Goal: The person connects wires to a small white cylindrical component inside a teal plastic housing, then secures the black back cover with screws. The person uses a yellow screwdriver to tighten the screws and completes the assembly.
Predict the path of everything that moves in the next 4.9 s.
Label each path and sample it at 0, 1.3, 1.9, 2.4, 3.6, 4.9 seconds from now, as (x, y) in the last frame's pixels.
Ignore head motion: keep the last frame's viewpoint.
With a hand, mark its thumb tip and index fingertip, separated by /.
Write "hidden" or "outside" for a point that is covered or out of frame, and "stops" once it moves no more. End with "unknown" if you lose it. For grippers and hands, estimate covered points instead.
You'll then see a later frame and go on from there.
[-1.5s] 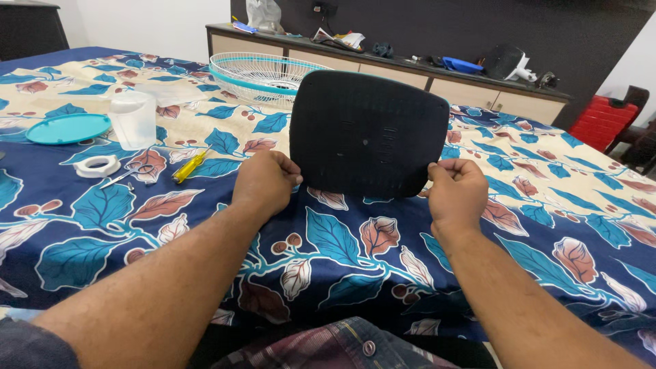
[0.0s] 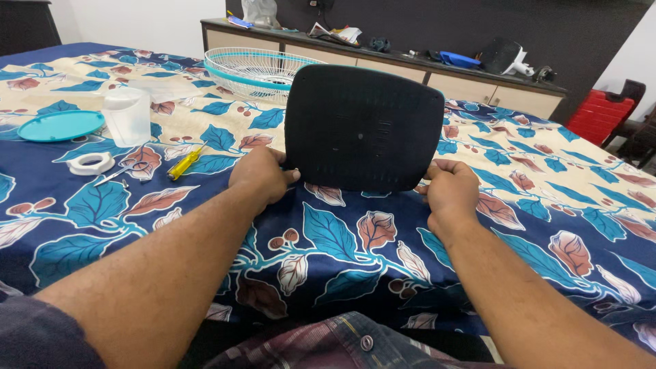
yellow screwdriver: (188, 162) (118, 157) (101, 144) (231, 124) (267, 176) (274, 182)
left hand: (298, 176)/(286, 166) (116, 170)/(102, 152) (87, 151)/(88, 145) (237, 133)/(237, 147) (271, 186)/(254, 172) (273, 185)/(268, 188)
right hand: (430, 166)/(429, 165) (174, 196)/(182, 165) (196, 199)/(195, 179) (413, 126)/(461, 108) (421, 125)/(456, 118) (281, 170)/(277, 184)

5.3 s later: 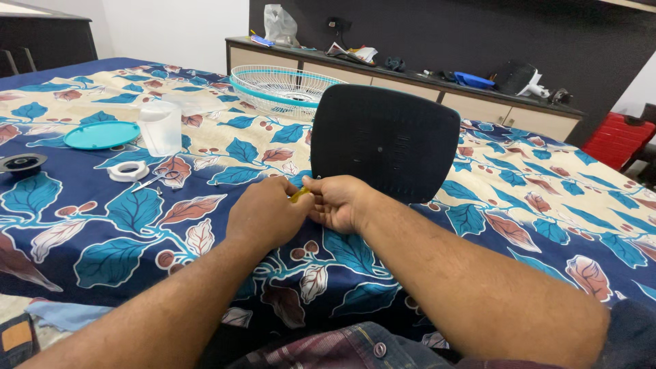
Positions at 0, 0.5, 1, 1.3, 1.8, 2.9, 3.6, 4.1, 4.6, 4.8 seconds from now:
right hand: (306, 178)/(301, 191) (305, 173)/(304, 195) (308, 186)/(303, 194) (308, 183)/(302, 192) (306, 184)/(302, 194) (304, 177)/(303, 194) (309, 180)/(308, 193) (303, 179)/(299, 193) (307, 181)/(310, 187) (367, 158)/(395, 138)

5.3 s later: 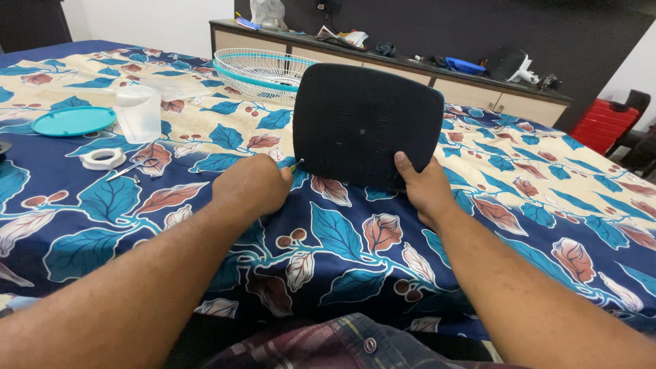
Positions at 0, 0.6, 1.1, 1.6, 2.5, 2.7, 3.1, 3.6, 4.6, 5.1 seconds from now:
yellow screwdriver: (290, 169) (287, 171) (284, 164) (271, 156) (244, 140) (197, 137) (193, 153) (124, 124) hidden hidden
left hand: (288, 171)/(267, 179) (283, 178)/(274, 172) (284, 154)/(284, 168) (289, 157)/(278, 156) (255, 149)/(237, 142) (206, 153)/(182, 149) (200, 163)/(176, 166) (139, 126)/(104, 125) (81, 156)/(67, 147) (113, 171)/(117, 167)
right hand: (397, 152)/(402, 149) (399, 156)/(404, 153) (398, 153)/(402, 149) (396, 156)/(400, 150) (397, 152)/(399, 158) (396, 152)/(398, 158) (417, 150)/(422, 151) (447, 132)/(476, 125) (174, 156)/(177, 137) (143, 181)/(140, 172)

